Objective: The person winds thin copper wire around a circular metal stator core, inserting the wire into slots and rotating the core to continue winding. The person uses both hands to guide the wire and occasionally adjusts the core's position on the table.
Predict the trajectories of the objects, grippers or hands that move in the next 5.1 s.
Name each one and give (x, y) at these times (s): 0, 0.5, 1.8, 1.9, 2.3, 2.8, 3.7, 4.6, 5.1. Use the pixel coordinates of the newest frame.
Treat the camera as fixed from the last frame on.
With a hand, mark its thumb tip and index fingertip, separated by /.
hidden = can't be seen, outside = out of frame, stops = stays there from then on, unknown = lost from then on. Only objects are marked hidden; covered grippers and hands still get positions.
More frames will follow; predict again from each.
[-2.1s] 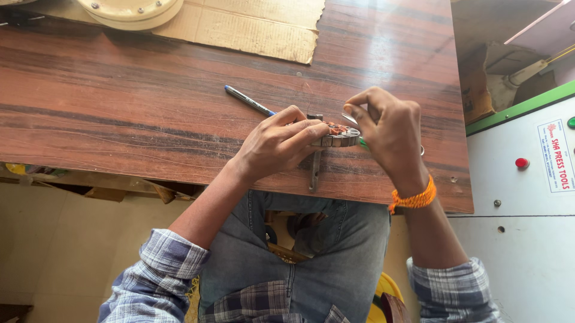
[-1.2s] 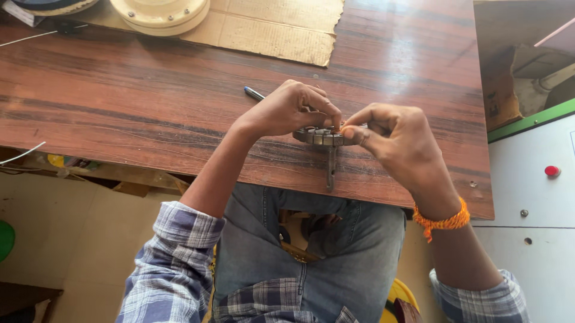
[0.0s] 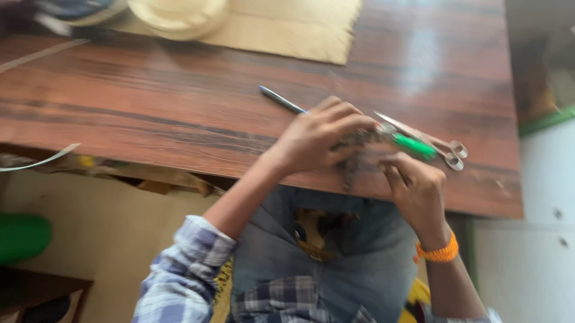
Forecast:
round metal stator core with shaft and copper windings: (359, 136) (359, 133) (335, 131) (335, 131) (349, 132) (355, 134) (354, 133) (342, 134) (344, 131)
left hand: (362, 150)/(374, 124) (355, 148)/(368, 122) (343, 124)/(356, 117) (346, 126)/(357, 117) (347, 123)/(357, 115) (351, 149)/(361, 122) (354, 145)/(355, 116) (354, 123)/(363, 112) (353, 125)/(364, 116)
right hand: (385, 164)/(383, 160) (384, 139)/(383, 135) (351, 139)/(351, 135) (345, 142)/(344, 135) (342, 170)/(334, 164) (384, 173)/(379, 168) (367, 101)/(366, 100) (364, 130)/(363, 126) (357, 138)/(359, 131)

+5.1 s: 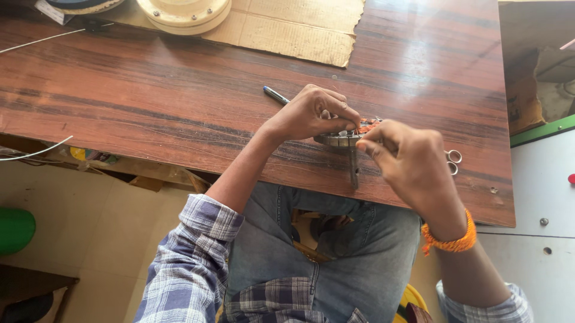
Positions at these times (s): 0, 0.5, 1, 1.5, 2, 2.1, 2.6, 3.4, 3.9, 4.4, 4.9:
round metal stator core with shaft and copper windings: (349, 134) (360, 132) (365, 128) (366, 127) (368, 126) (368, 124) (370, 125) (369, 128) (373, 132) (363, 134) (361, 135)
left hand: (357, 129)/(368, 120) (365, 133)/(371, 113) (362, 148)/(374, 126) (360, 147)/(368, 123) (355, 148)/(369, 123) (355, 148)/(368, 122) (355, 146)/(372, 119) (362, 151)/(367, 120) (376, 146)/(381, 108) (352, 145)/(369, 126) (354, 148)/(369, 125)
right hand: (362, 141)/(365, 135) (363, 171)/(359, 164) (370, 174)/(366, 167) (368, 169)/(368, 161) (376, 161)/(375, 154) (376, 160)/(378, 153) (378, 161)/(379, 154) (372, 160)/(373, 153) (371, 164)/(373, 159) (400, 172)/(394, 170) (399, 124)/(397, 122)

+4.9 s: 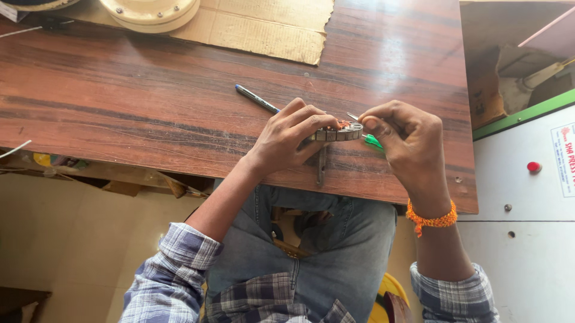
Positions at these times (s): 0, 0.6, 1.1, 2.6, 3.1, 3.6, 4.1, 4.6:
left hand: (325, 144)/(337, 121) (341, 112)/(347, 109) (317, 120)/(326, 120) (332, 145)/(338, 109) (326, 119)/(336, 114) (322, 126)/(330, 117) (334, 146)/(342, 120) (337, 143)/(339, 103)
right hand: (363, 119)/(362, 118) (346, 99)/(350, 99) (334, 148)/(333, 140) (345, 92)/(343, 89) (337, 114)/(339, 114) (322, 154)/(323, 154) (374, 151)/(375, 149) (347, 101)/(354, 102)

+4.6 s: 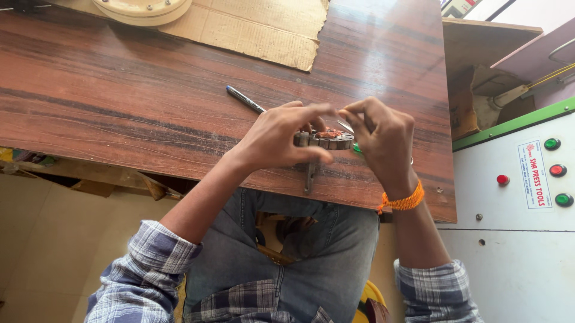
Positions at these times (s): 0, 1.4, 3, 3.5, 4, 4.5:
left hand: (330, 150)/(333, 111) (311, 139)/(303, 140) unknown
right hand: (342, 110)/(348, 110) (322, 197)/(321, 188) unknown

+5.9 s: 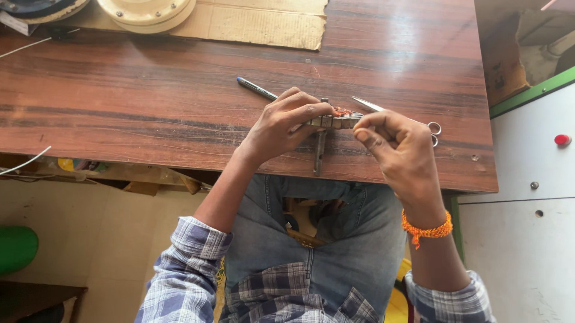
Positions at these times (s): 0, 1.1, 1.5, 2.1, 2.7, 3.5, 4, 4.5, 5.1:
round metal stator core with shaft and copper windings: (330, 118) (330, 117) (317, 117) (324, 116) (334, 118) (332, 120) (330, 116) stops
left hand: (321, 127)/(333, 107) (343, 102)/(333, 91) (325, 106)/(336, 99) (325, 113)/(338, 103) (336, 135)/(344, 107) (331, 133)/(338, 106) (345, 104)/(343, 92) (324, 107)/(335, 100) (326, 110)/(339, 103)
right hand: (358, 131)/(357, 128) (337, 82)/(349, 79) (339, 117)/(338, 114) (328, 149)/(320, 139) (358, 148)/(353, 145) (352, 111)/(356, 108) (339, 87)/(354, 85) (354, 102)/(355, 97) (330, 131)/(333, 124)

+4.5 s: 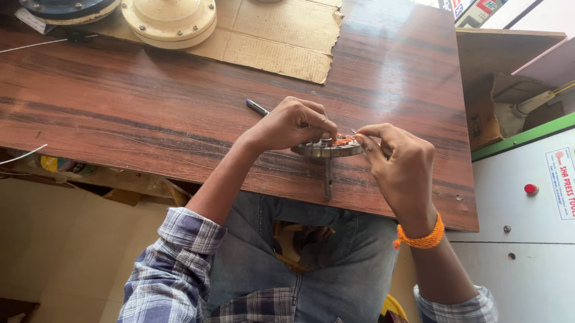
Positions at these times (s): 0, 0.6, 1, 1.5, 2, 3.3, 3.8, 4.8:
left hand: (330, 137)/(341, 131) (332, 139)/(345, 134) (333, 139)/(344, 135) (345, 149)/(348, 126) (338, 161)/(349, 140) (337, 152)/(336, 131) (338, 136)/(346, 130) (338, 160)/(344, 131)
right hand: (360, 136)/(361, 131) (336, 159)/(340, 154) (338, 153)/(341, 150) (336, 177)/(337, 174) (369, 168)/(370, 164) (344, 120)/(351, 119) (345, 128)/(352, 127) (342, 184)/(339, 181)

